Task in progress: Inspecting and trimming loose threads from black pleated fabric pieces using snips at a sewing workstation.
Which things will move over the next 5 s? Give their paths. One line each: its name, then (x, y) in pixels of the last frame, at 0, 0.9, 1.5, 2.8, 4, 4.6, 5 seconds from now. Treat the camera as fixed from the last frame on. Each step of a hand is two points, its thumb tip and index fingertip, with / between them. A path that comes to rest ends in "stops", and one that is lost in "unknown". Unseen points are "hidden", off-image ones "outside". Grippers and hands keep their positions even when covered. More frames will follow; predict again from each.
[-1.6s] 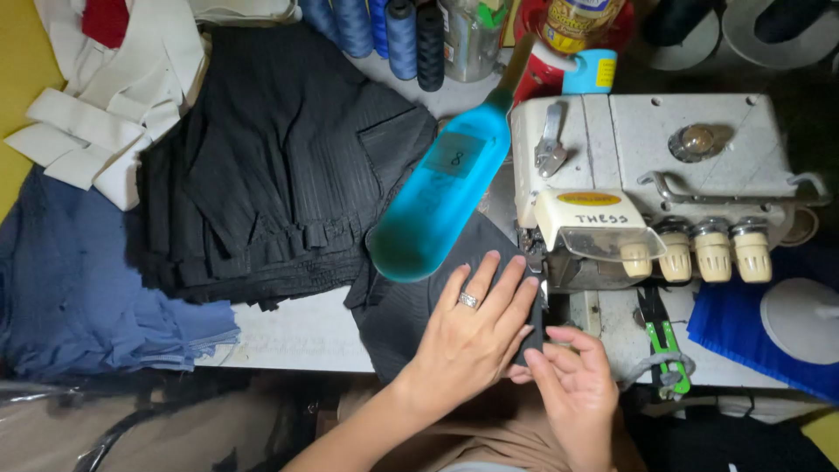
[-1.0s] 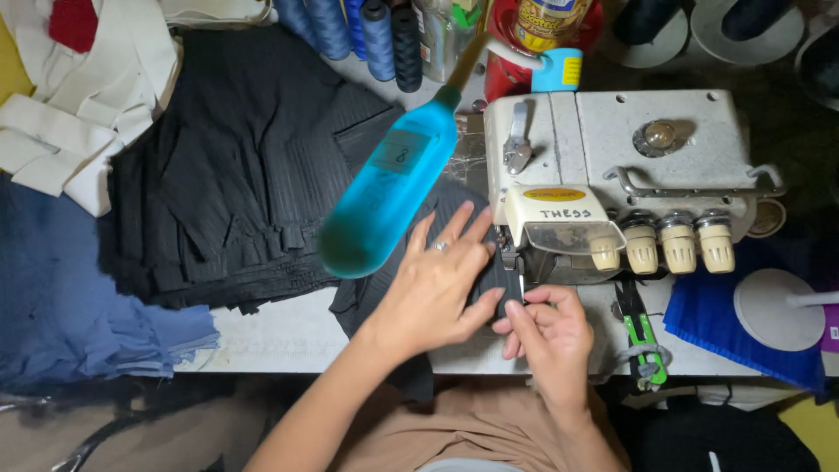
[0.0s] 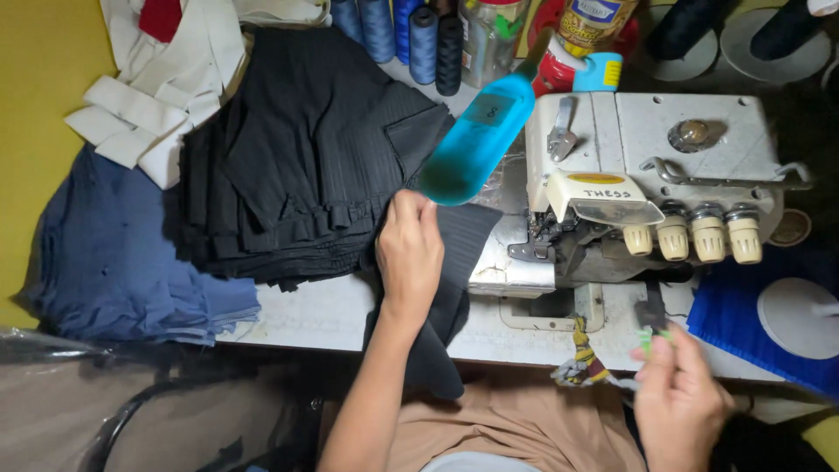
green thread snips: (652, 336) (649, 347) (707, 342) (701, 351) stops
black pleated fabric piece: (443, 282) (418, 244) (337, 253) (511, 330) (479, 285) (489, 289) (501, 301)
left hand: (429, 205)/(424, 214) (343, 149)/(370, 157) (397, 349)/(406, 325) (530, 286)/(535, 250) (466, 109)/(495, 120) (504, 147)/(504, 141) (519, 276)/(511, 229)
right hand: (662, 338)/(664, 322) (635, 335)/(652, 327) (693, 337)/(713, 327) (539, 394)/(527, 362) (541, 328)/(522, 317) (521, 347)/(515, 338) (521, 390)/(541, 357)

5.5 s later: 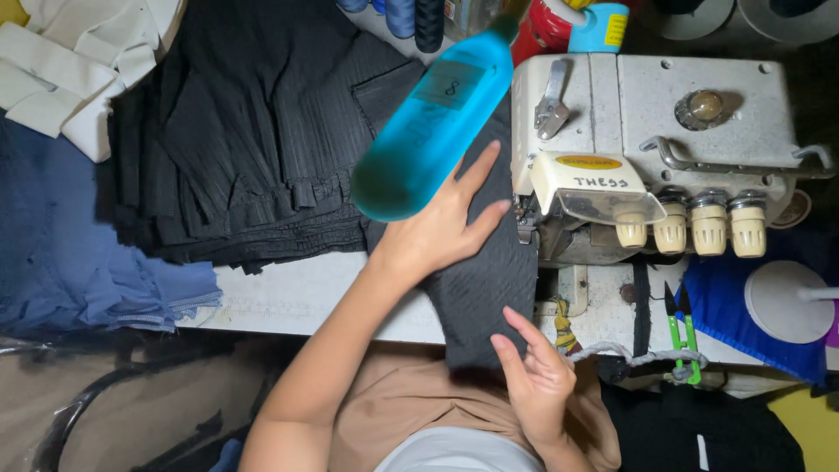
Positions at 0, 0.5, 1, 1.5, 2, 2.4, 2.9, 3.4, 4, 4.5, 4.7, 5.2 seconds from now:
black pleated fabric piece: (478, 262) (466, 234) (454, 210) (376, 179) (398, 228) (418, 254) (410, 266) (378, 254) (443, 259) (465, 271) (466, 271) (451, 285)
left hand: (507, 202)/(495, 140) (469, 96)/(469, 88) (391, 64)/(392, 58) (483, 237)/(493, 197) (507, 284)/(534, 257) (475, 210)/(457, 182) (406, 200)/(382, 181) (303, 241)/(237, 209) (403, 247)/(393, 182) (453, 276)/(512, 273) (500, 300)/(494, 288) (547, 264)/(518, 263)
right hand: (497, 339)/(509, 311) (504, 288)/(506, 263) (482, 285)/(499, 253) (496, 294)/(490, 284) (542, 301)/(539, 291) (511, 302)/(504, 292) (510, 304)/(504, 297) (510, 303)/(503, 298) (504, 305)/(499, 306) (508, 305)/(501, 293) (511, 308)/(507, 298) (519, 309)/(522, 302)

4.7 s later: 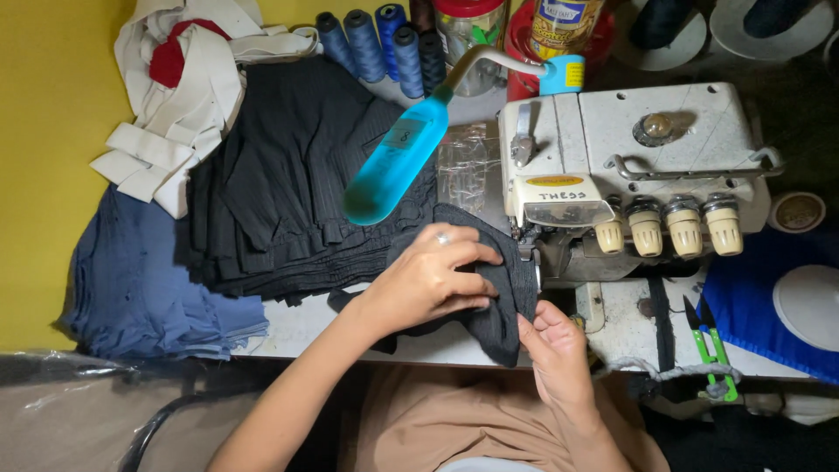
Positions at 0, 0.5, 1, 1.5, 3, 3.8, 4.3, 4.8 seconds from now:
green thread snips: (708, 347) (708, 347) (708, 347) (708, 347) (708, 347) (694, 333) (682, 365) (521, 281)
black pleated fabric piece: (465, 282) (451, 293) (458, 289) (467, 288) (433, 281) (399, 241) (433, 300) (429, 306)
left hand: (488, 300)/(483, 290) (520, 263)/(497, 264) (537, 253)/(521, 258) (521, 239)/(499, 237) (510, 296)/(507, 274) (485, 205)/(464, 201) (430, 258)/(421, 232) (412, 273)/(416, 242)
right hand: (516, 318)/(512, 308) (523, 318)/(526, 311) (568, 307)/(534, 304) (537, 319)/(534, 308) (531, 332)/(522, 352) (659, 326)/(666, 331) (670, 373)/(677, 354) (514, 293)/(519, 268)

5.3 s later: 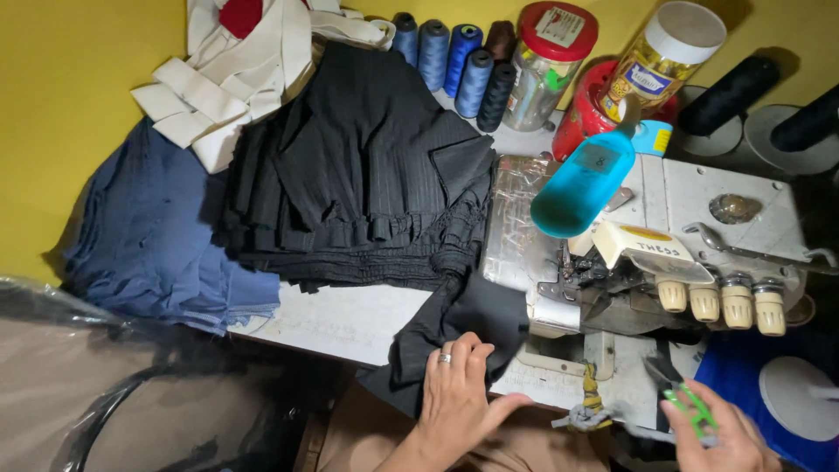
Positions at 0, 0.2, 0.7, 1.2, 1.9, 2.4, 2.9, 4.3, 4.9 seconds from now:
black pleated fabric piece: (452, 334) (456, 346) (462, 447) (477, 432) (481, 367) (495, 397) (348, 273) (367, 166) (341, 177)
left hand: (527, 398)/(487, 351) (467, 381)/(476, 382) (445, 422)/(449, 432) (307, 468)/(308, 471) (389, 381)/(399, 339) (342, 428)/(367, 425) (81, 232)/(75, 254) (244, 258)/(242, 242) unknown
right hand: (667, 400)/(685, 376) (669, 392)/(685, 373) (522, 431)/(502, 419) (627, 387)/(606, 350) (573, 376)/(575, 361) (611, 379)/(615, 368) (583, 331)/(529, 301) (476, 262)/(475, 238) outside

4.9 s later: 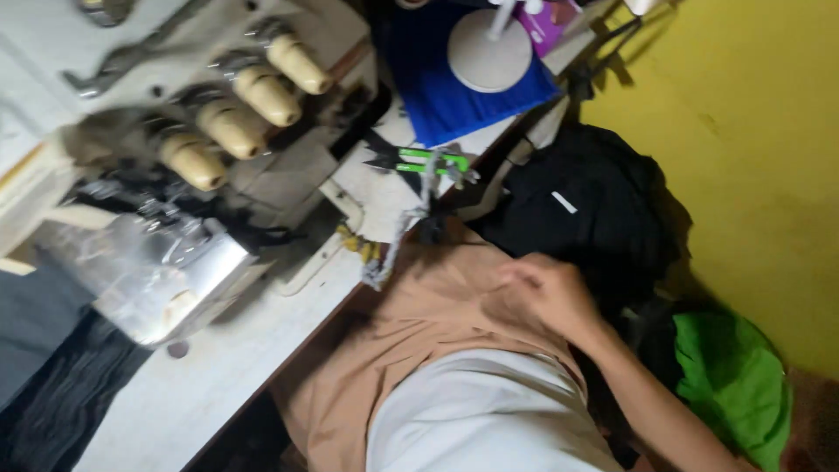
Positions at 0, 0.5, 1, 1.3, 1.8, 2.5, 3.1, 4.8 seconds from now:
black pleated fabric piece: (590, 210) (619, 256) (505, 299) (432, 350) (303, 395) (354, 351) (322, 396) (257, 298)
right hand: (514, 281)/(504, 276) (647, 244)/(653, 242) (476, 380)/(469, 373) (435, 390)/(411, 330) (350, 376)/(335, 358) (373, 326)/(369, 323) (372, 404)/(378, 385) (395, 382)/(378, 377)

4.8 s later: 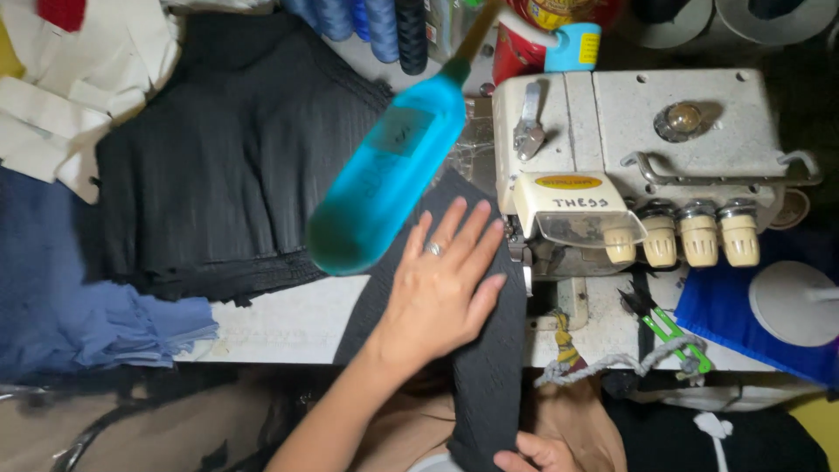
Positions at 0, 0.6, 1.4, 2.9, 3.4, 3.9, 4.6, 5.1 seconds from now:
black pleated fabric piece: (472, 315) (460, 292) (468, 285) (466, 291) (456, 266) (452, 236) (411, 224) (368, 199)
left hand: (498, 277)/(501, 224) (477, 149)/(472, 112) (425, 136)/(423, 163) (492, 278)/(485, 209) (493, 159)/(468, 105) (459, 79)/(445, 87) (375, 94)/(377, 79) (490, 320)/(482, 266)
right hand: (496, 454)/(479, 434) (503, 366)/(488, 357) (521, 351)/(509, 346) (500, 388)/(503, 367) (498, 334)/(504, 311) (499, 297)/(497, 273) (447, 308)/(445, 299) (522, 347)/(520, 341)

